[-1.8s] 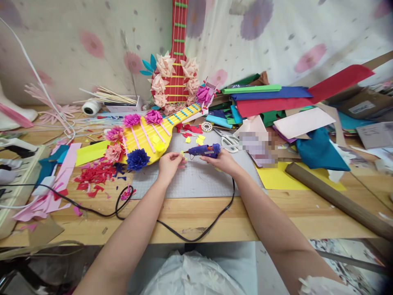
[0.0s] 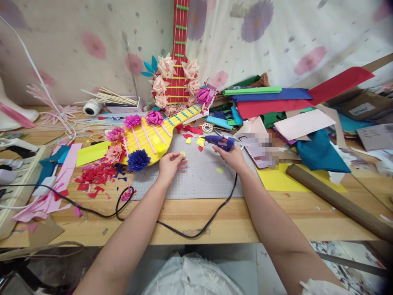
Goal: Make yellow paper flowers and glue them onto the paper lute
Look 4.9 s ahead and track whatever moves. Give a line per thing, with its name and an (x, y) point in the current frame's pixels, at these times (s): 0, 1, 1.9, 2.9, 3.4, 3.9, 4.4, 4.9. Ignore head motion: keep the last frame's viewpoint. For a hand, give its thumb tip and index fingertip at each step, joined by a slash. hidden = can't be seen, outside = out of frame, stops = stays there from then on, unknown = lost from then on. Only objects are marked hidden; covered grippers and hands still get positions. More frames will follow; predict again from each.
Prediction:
small yellow paper petal: (183, 154) (184, 155) (183, 154) (164, 155) (162, 153) hidden hidden hidden
left hand: (185, 154)/(183, 156) (189, 155)/(186, 156) (171, 150)/(172, 145) (141, 149)/(141, 134) (160, 156)/(157, 132) (160, 152)/(163, 130) (157, 152)/(163, 131) (173, 152)/(183, 137)
right hand: (214, 146)/(217, 149) (192, 157)/(195, 154) (183, 155)/(191, 149) (160, 155)/(170, 150) (164, 153)/(171, 149) (166, 152)/(171, 146) (167, 150)/(172, 145) (212, 164)/(206, 159)

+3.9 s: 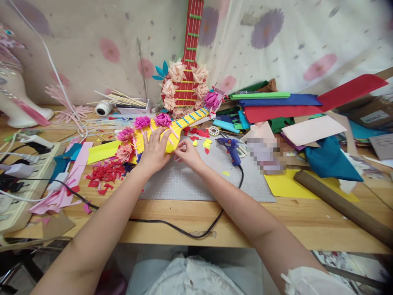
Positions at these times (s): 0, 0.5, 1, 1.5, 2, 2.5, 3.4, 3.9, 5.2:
blue hot glue gun: (230, 145) (230, 145) (230, 145) (230, 145) (230, 145) (230, 145) (230, 145) (231, 143) (213, 154)
small yellow paper petal: (226, 174) (226, 174) (226, 174) (225, 173) (224, 172) (217, 168) (190, 157) stops
left hand: (168, 153)/(172, 131) (165, 152)/(172, 132) (181, 153)/(192, 139) (190, 167)/(198, 159) (188, 166)/(196, 160) (189, 166)/(197, 161) (190, 158)/(188, 158) (189, 155)/(185, 156) (188, 155)/(185, 156)
right hand: (174, 152)/(179, 147) (175, 151)/(180, 146) (219, 167)/(213, 161) (227, 173)/(218, 167) (226, 169)/(218, 164) (221, 168)/(214, 161) (227, 169)/(231, 171) (224, 148)/(229, 151) (207, 160)/(208, 160)

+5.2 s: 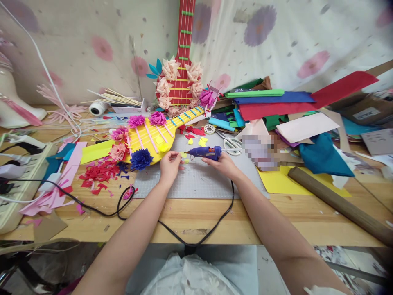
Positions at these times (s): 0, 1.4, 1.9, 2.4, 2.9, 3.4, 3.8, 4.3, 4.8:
blue hot glue gun: (207, 152) (224, 144) stops
small yellow paper petal: (184, 155) hidden hidden (159, 146) (161, 146) (161, 147) (161, 147) hidden hidden
left hand: (183, 154)/(179, 155) (160, 130)/(156, 130) (153, 135)/(152, 136) (158, 143)/(160, 144) (161, 146)/(163, 145) (171, 133)/(165, 146) (172, 133)/(167, 146) (172, 130)/(168, 144) (188, 141)/(193, 137)
right hand: (202, 159)/(203, 158) (220, 152)/(229, 149) (201, 154)/(210, 156) (198, 158)/(205, 162) (198, 160)/(203, 163) (197, 160)/(204, 164) (197, 160)/(203, 164) (197, 160)/(203, 164) (188, 161)/(187, 154)

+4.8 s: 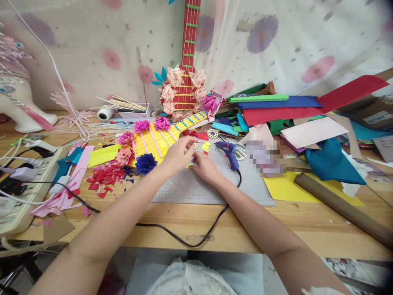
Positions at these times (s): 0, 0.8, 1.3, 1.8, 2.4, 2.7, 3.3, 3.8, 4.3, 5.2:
blue hot glue gun: (228, 149) (228, 149) (228, 149) (220, 153) (211, 159) (212, 158) (212, 158) (215, 156) (228, 147) (227, 149)
left hand: (192, 146)/(197, 142) (190, 165)/(188, 156) (192, 160)/(190, 161) (191, 158)/(189, 159) (187, 159)/(186, 159) (187, 159)/(186, 159) (188, 159)/(187, 159) (190, 160)/(188, 160) (191, 159)/(188, 159) (173, 137)/(171, 136)
right hand: (192, 166)/(190, 158) (192, 165)/(194, 156) (195, 159)/(199, 153) unknown

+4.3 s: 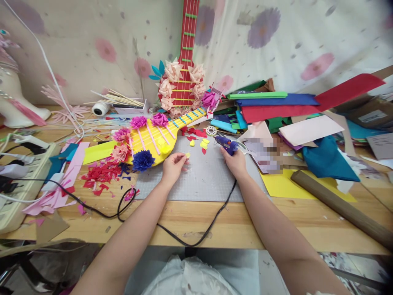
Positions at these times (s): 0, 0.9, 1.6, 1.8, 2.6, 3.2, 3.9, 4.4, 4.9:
small yellow paper petal: (187, 155) hidden hidden hidden (171, 142) (168, 145) (165, 149) hidden hidden
left hand: (189, 156)/(186, 156) (171, 133)/(168, 132) (175, 146)/(178, 133) (173, 148)/(180, 133) (170, 142)/(172, 145) (167, 140)/(167, 147) (169, 133)/(172, 131) (164, 121)/(166, 118) (183, 153)/(184, 141)
right hand: (221, 147)/(223, 153) (219, 157)/(232, 163) (176, 151)/(181, 140) (176, 150)/(179, 140) (174, 142)/(178, 137) (168, 146)/(172, 141) (174, 151)/(176, 142) (190, 148)/(191, 140) (187, 157)/(185, 152)

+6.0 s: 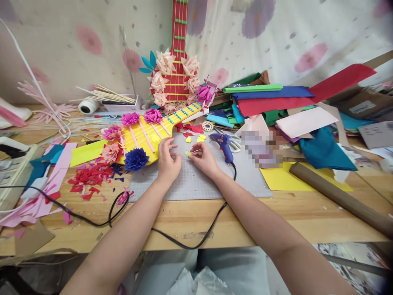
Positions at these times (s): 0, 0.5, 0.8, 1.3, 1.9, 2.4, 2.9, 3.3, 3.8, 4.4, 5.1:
blue hot glue gun: (222, 142) (222, 142) (222, 142) (222, 142) (222, 142) (223, 142) (219, 146) (216, 149) (216, 149) (215, 151) (228, 141)
left hand: (178, 155)/(176, 141) (188, 151)/(184, 149) (190, 151)/(187, 151) (193, 155)/(189, 152) (192, 156)/(186, 151) (189, 153)/(181, 151) stops
right hand: (189, 157)/(193, 149) (191, 158)/(190, 150) (189, 158)/(194, 149) (192, 153)/(199, 145) (195, 155)/(199, 148) (218, 149)/(225, 150) (212, 152)/(216, 157) (211, 155)/(214, 158) (210, 156)/(213, 158) (210, 158)/(211, 157) (221, 146)/(224, 153)

